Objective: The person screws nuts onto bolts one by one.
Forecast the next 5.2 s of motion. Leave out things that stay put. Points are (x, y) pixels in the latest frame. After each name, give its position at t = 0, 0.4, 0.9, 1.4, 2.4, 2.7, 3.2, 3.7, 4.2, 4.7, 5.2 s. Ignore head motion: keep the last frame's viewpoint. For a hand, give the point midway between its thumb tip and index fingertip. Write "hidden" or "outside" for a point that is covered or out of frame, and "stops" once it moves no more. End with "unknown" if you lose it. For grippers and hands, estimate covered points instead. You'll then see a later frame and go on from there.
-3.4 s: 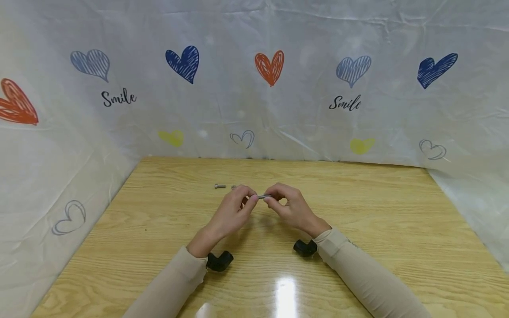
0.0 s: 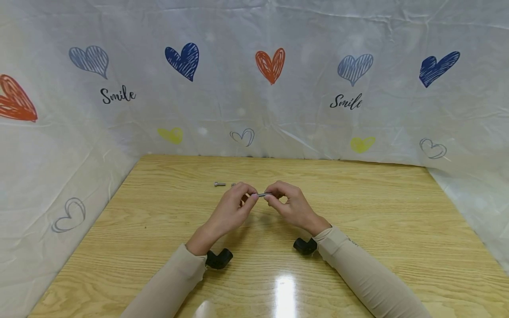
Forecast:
silver bolt with nut: (261, 195) (261, 195) (261, 194) (261, 197) (267, 198) (270, 193) (271, 186) (272, 181) (273, 181) (273, 183) (273, 185)
left hand: (244, 196) (243, 195) (244, 196) (244, 197) (249, 199) (251, 194) (254, 187) (254, 182) (254, 180) (253, 183) (253, 185)
right hand: (250, 196) (250, 195) (251, 195) (251, 196) (257, 197) (259, 193) (261, 186) stops

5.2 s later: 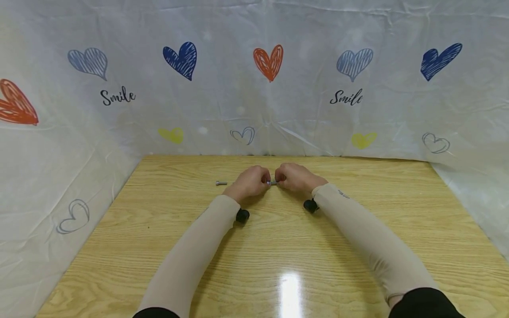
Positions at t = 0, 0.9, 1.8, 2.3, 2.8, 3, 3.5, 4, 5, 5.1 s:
left hand: (254, 184) (254, 183) (250, 185) (243, 190) (231, 191) (226, 191) (217, 190) (209, 186) (204, 182) (204, 183)
right hand: (262, 183) (262, 182) (262, 181) (256, 187) (246, 188) (241, 189) (231, 188) (223, 186) (219, 183) (218, 184)

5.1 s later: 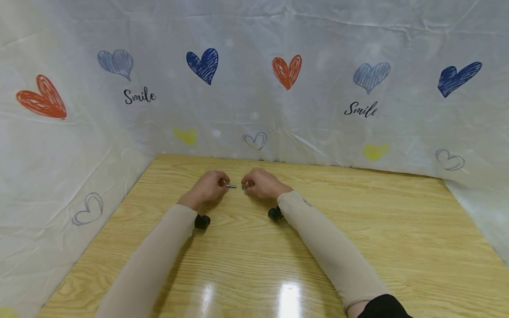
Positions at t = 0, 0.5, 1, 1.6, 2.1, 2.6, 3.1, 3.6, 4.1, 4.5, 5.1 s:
silver bolt: (231, 185) (231, 187) (232, 188) (237, 189) (246, 193) (257, 196) (266, 199) (272, 201) (275, 201) stops
small silver nut: (244, 187) (244, 188) (244, 189) (251, 189) (260, 193) (273, 195) (279, 201) (286, 204) stops
left hand: (215, 184) (215, 186) (216, 187) (221, 189) (230, 193) (240, 196) (249, 199) (256, 201) (258, 202) stops
right hand: (229, 186) (229, 190) (230, 188) (236, 188) (245, 191) (258, 193) (264, 197) (271, 201) stops

